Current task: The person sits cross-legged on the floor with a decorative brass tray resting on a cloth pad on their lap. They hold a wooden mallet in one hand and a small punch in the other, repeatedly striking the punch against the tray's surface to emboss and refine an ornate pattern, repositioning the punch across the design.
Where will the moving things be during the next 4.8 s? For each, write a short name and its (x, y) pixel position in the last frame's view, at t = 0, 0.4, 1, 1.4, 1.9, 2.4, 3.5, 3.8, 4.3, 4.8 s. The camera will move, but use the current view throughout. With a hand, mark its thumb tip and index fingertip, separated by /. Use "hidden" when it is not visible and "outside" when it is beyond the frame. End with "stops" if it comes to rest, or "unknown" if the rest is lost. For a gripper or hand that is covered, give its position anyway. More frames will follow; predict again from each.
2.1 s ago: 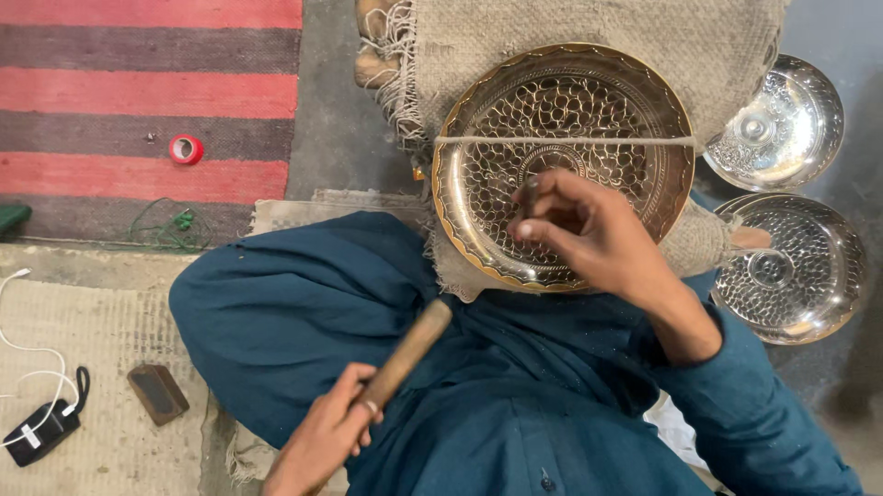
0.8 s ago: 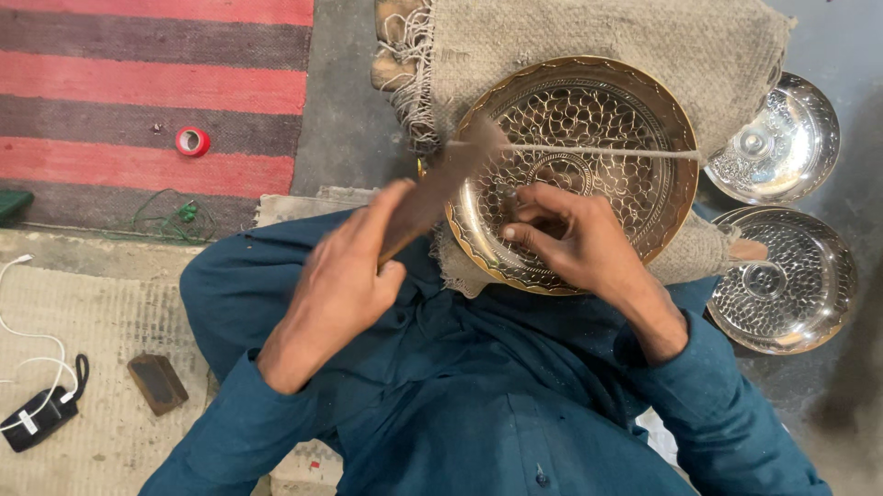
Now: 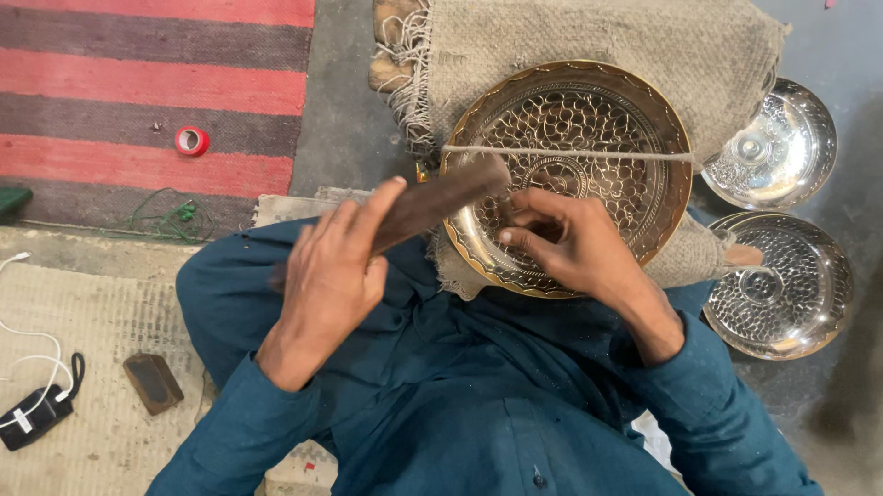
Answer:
wooden mallet stick: (395, 222) (397, 216) (397, 217) (401, 209) (380, 233) (399, 294) (386, 270) (392, 268) (403, 264) (391, 258)
small metal punch: (506, 209) (506, 212) (508, 212) (510, 207) (503, 213) (492, 230) (489, 231) (492, 231) stops
left hand: (383, 256)/(395, 175) (384, 251)/(394, 171) (377, 249)/(405, 178) (392, 254)/(397, 167) (365, 270)/(371, 196) (411, 328)/(392, 266) (389, 303)/(390, 237) (392, 297)/(376, 232) (390, 295)/(382, 225) (398, 297)/(384, 224)
right hand: (505, 239)/(502, 211) (506, 239)/(508, 208) (511, 238)/(506, 208) (507, 235)/(507, 212) (503, 237)/(489, 219) (503, 253)/(489, 226) (503, 257)/(484, 222) (504, 257)/(483, 225) (508, 256)/(489, 228) (507, 248)/(489, 220)

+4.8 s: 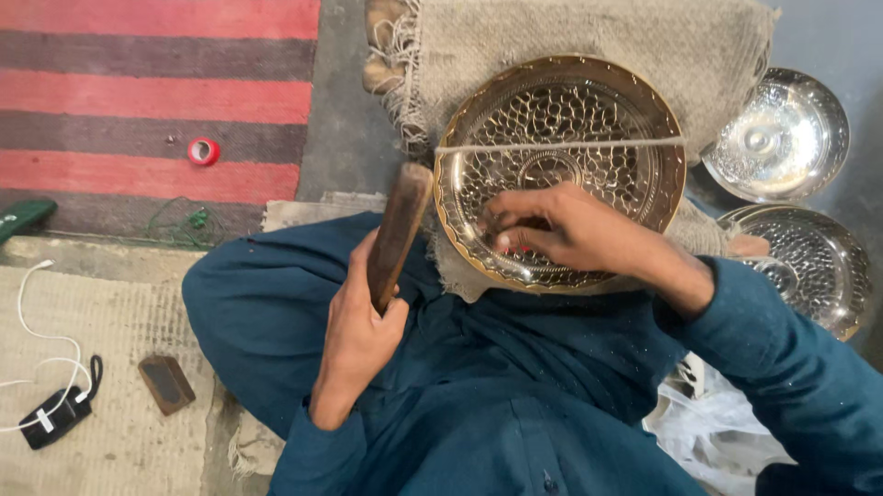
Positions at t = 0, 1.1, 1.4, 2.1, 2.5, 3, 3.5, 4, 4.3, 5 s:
wooden mallet stick: (388, 258) (411, 282) (407, 269) (390, 265) (404, 259) (396, 261) (411, 259) (409, 270) (419, 280) (418, 282)
small metal punch: (490, 225) (501, 227) (498, 226) (499, 225) (501, 227) (503, 229) (503, 228) (497, 233) (498, 233) (509, 228)
left hand: (396, 296)/(379, 224) (420, 318)/(402, 251) (410, 306)/(396, 238) (403, 299)/(395, 230) (399, 292)/(399, 227) (404, 289)/(389, 222) (399, 291)/(392, 225) (425, 311)/(401, 246) (412, 312)/(392, 248) (437, 321)/(410, 260)
right hand: (501, 246)/(483, 218) (514, 252)/(496, 223) (513, 253)/(492, 222) (516, 252)/(497, 222) (516, 253)/(497, 221) (517, 254)/(493, 228) (518, 254)/(495, 228) (511, 256)/(486, 230) (511, 257)/(487, 237) (524, 256)/(501, 223)

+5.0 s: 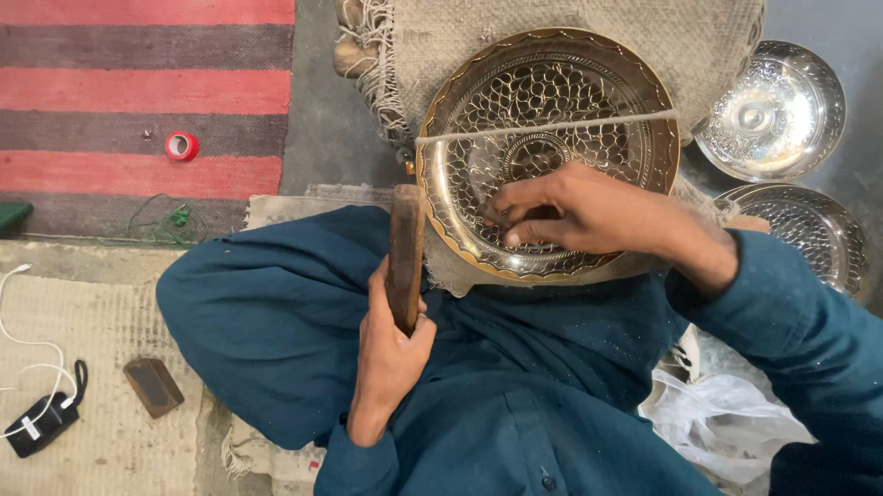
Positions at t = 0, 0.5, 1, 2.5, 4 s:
wooden mallet stick: (404, 276) (396, 266) (402, 264) (388, 260) (378, 403)
small metal punch: (495, 216) (494, 215) (494, 215) (495, 218) (746, 100)
left hand: (425, 315)/(394, 252) (414, 304)/(389, 235) (402, 296)/(382, 230) (399, 289)/(369, 224) (380, 422)/(378, 364)
right hand: (512, 245)/(487, 211) (509, 244)/(486, 214) (507, 244)/(486, 219) (515, 242)/(486, 217) (718, 132)/(709, 118)

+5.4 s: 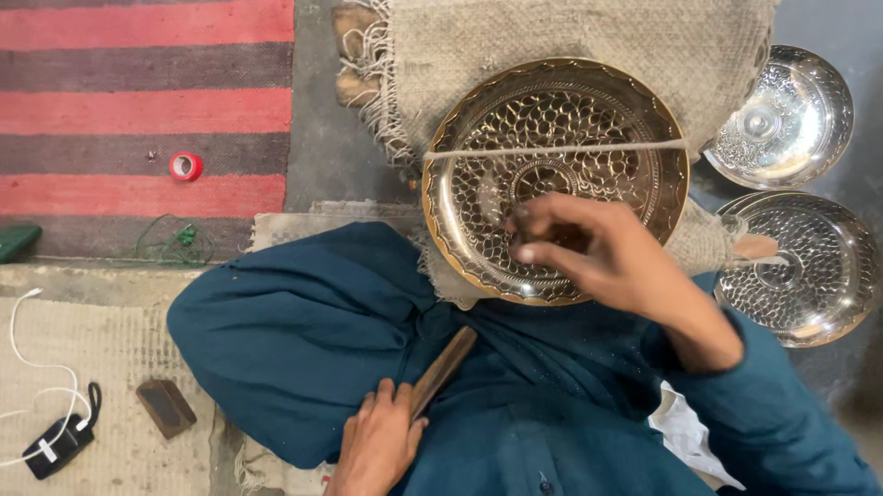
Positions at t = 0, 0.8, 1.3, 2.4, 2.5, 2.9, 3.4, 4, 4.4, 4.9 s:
wooden mallet stick: (417, 397) (385, 261) (382, 233) (378, 230) (375, 214) (380, 229) (386, 230) (371, 241) (384, 281) (366, 253)
small metal punch: (521, 225) (503, 214) (502, 213) (502, 214) (502, 215) (504, 214) (502, 214) (487, 217) (487, 226) (485, 225)
left hand: (424, 423)/(409, 393) (388, 299)/(380, 250) (379, 265)/(376, 177) (368, 257)/(378, 184) (371, 256)/(374, 180) (373, 261)/(378, 183) (373, 258)/(379, 179) (357, 274)/(372, 196) (398, 317)/(379, 252) (379, 302)/(356, 234)
right hand: (527, 260)/(520, 226) (501, 241)/(500, 204) (498, 242)/(503, 209) (497, 245)/(497, 213) (498, 245)/(498, 214) (500, 245)/(500, 219) (500, 245)/(501, 218) (494, 247)/(483, 215) (495, 257)/(484, 225) (491, 256)/(482, 223)

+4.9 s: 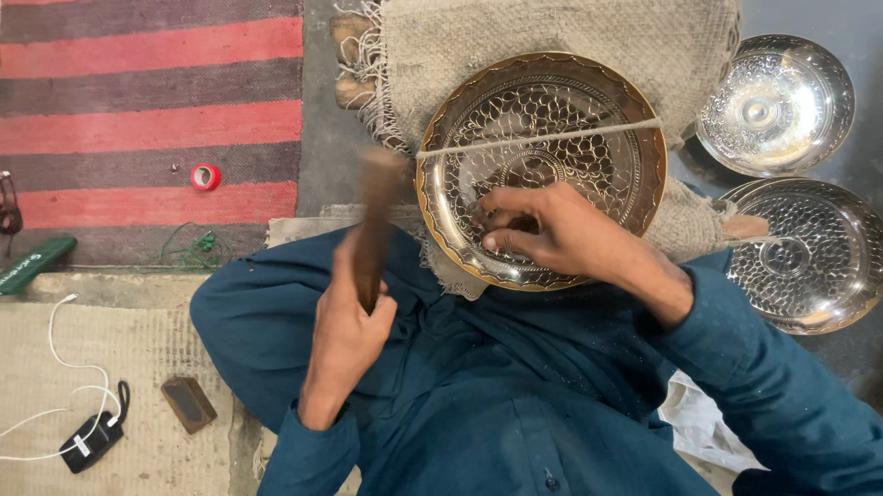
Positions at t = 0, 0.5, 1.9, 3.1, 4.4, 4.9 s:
wooden mallet stick: (370, 248) (371, 253) (392, 250) (381, 264) (393, 264) (383, 266)
left hand: (383, 294)/(360, 230) (377, 288)/(373, 220) (382, 281)/(377, 217) (375, 298)/(369, 232) (395, 296)/(374, 233) (388, 295)/(378, 232)

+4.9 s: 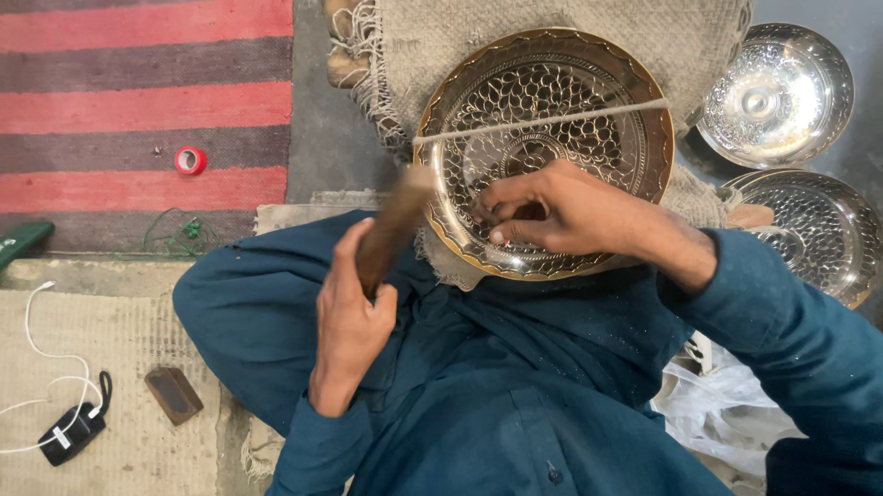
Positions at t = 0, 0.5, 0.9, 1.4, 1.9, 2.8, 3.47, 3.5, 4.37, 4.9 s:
wooden mallet stick: (377, 254) (395, 251) (397, 246) (393, 250) (384, 247) (402, 277) (409, 259) (403, 259) (407, 253) (380, 249)
left hand: (381, 284)/(372, 218) (385, 284)/(381, 221) (384, 280)/(377, 216) (387, 277)/(366, 212) (400, 279)/(376, 215) (417, 312)/(395, 253) (402, 293)/(386, 228) (401, 293)/(387, 227) (393, 282)/(385, 220) (395, 278)/(371, 218)

